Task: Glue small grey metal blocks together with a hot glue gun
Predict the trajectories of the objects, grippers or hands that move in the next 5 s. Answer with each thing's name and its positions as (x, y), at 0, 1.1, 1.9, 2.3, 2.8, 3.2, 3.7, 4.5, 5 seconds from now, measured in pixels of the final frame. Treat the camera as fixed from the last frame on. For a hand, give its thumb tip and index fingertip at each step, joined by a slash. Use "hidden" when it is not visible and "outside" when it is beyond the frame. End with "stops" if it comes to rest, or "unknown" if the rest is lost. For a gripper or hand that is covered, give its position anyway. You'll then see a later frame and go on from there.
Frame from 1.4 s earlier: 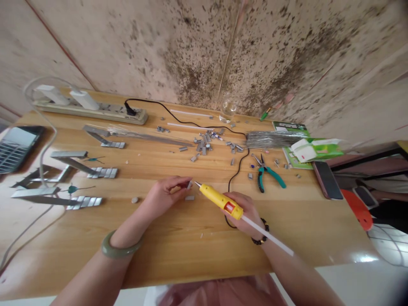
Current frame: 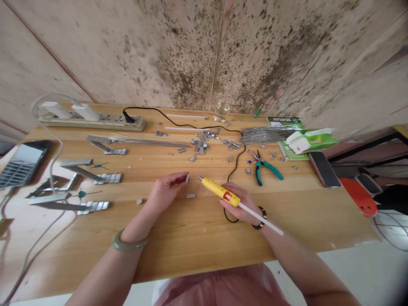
yellow hot glue gun: (221, 192) (220, 197) (220, 199) (219, 201) (220, 199) (221, 198) (221, 199) (220, 203) (220, 202)
small grey metal block: (187, 178) (194, 183) stops
left hand: (190, 182)/(188, 173) (193, 188)/(195, 180) stops
right hand: (222, 200)/(219, 194) (220, 204)/(218, 198) (220, 206)/(217, 199) (221, 207)/(216, 202) (221, 205)/(217, 200) (221, 205)/(217, 199) (223, 206)/(218, 200) stops

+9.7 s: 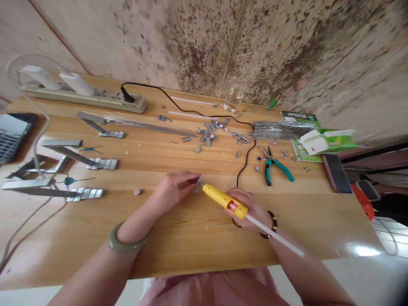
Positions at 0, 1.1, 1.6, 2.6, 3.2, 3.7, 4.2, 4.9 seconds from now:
yellow hot glue gun: (226, 201) (226, 200) (227, 200) (226, 202) (227, 199) (227, 200) (229, 195) (227, 188)
small grey metal block: (200, 179) (199, 180) (200, 180) (199, 180) (199, 180) (199, 180) (198, 179) (184, 176)
left hand: (196, 184)/(202, 177) (196, 183)/(202, 177) (196, 183)/(202, 178) (196, 183)/(202, 178) (196, 184)/(202, 178) (196, 184)/(202, 178) (196, 182)/(202, 176) (182, 178)/(186, 176)
right hand: (228, 208)/(224, 203) (228, 208)/(224, 202) (229, 208)/(225, 203) (228, 209)/(224, 203) (230, 207)/(226, 202) (229, 207)/(225, 203) (229, 202)/(227, 198) (234, 195)/(230, 184)

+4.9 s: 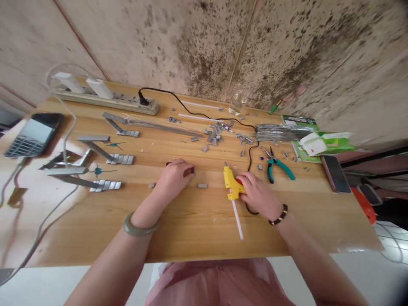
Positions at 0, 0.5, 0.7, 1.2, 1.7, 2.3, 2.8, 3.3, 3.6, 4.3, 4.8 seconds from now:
small grey metal block: (202, 185) (202, 185) (202, 186) (201, 188) (201, 190) (197, 175) stops
right hand: (239, 191)/(235, 180) (215, 188)/(217, 187) (197, 188)/(204, 182) (202, 187)/(199, 182) (203, 189)/(198, 190) (200, 176)/(195, 172) (199, 178)/(195, 172) (198, 178)/(193, 173) (199, 178)/(192, 171) (203, 179)/(203, 182) (202, 181)/(202, 183)

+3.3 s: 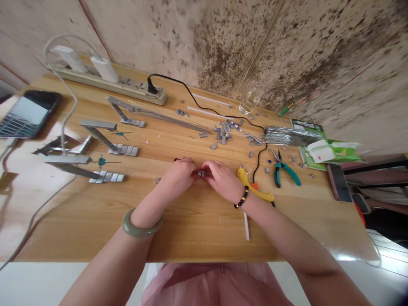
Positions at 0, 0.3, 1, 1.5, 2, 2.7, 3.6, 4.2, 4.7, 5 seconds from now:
yellow hot glue gun: (248, 185) (248, 185) (248, 185) (248, 185) (248, 185) (248, 185) (248, 188) (252, 189) (253, 193) (254, 188)
small grey metal block: (200, 173) (199, 173) (200, 173) (200, 173) (200, 173) (200, 173) (200, 171) (203, 166) (210, 173) (208, 170)
small grey metal block: (203, 173) (203, 173) (204, 173) (204, 173) (203, 173) (203, 173) (203, 172) (205, 163) (212, 172) (211, 170)
left hand: (197, 174)/(200, 175) (196, 173)/(199, 174) (198, 175)/(200, 175) (197, 175)/(199, 176) (198, 175)/(199, 175) (197, 174)/(200, 172) (199, 174)/(200, 171) (202, 170)/(200, 161) (208, 177)/(207, 169) (209, 173)/(208, 167)
right hand: (206, 176)/(201, 170) (206, 176)/(200, 169) (210, 177)/(209, 181) (209, 179)/(208, 182) (209, 179)/(208, 182) (248, 180)/(240, 179) (259, 192)/(253, 180) (247, 198)/(246, 188) (249, 204)/(248, 195) (250, 197)/(250, 191)

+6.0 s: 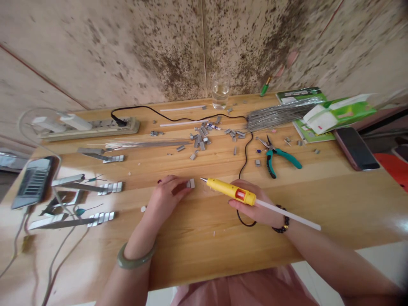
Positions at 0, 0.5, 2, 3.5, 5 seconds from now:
left hand: (189, 188)/(189, 183) (188, 192)/(187, 183) (190, 196)/(191, 186) (190, 196)/(190, 186) (192, 190)/(196, 182)
right hand: (230, 200)/(230, 196) (229, 208)/(230, 203) (229, 209)/(229, 204) (229, 209)/(228, 202) (230, 202)/(230, 200)

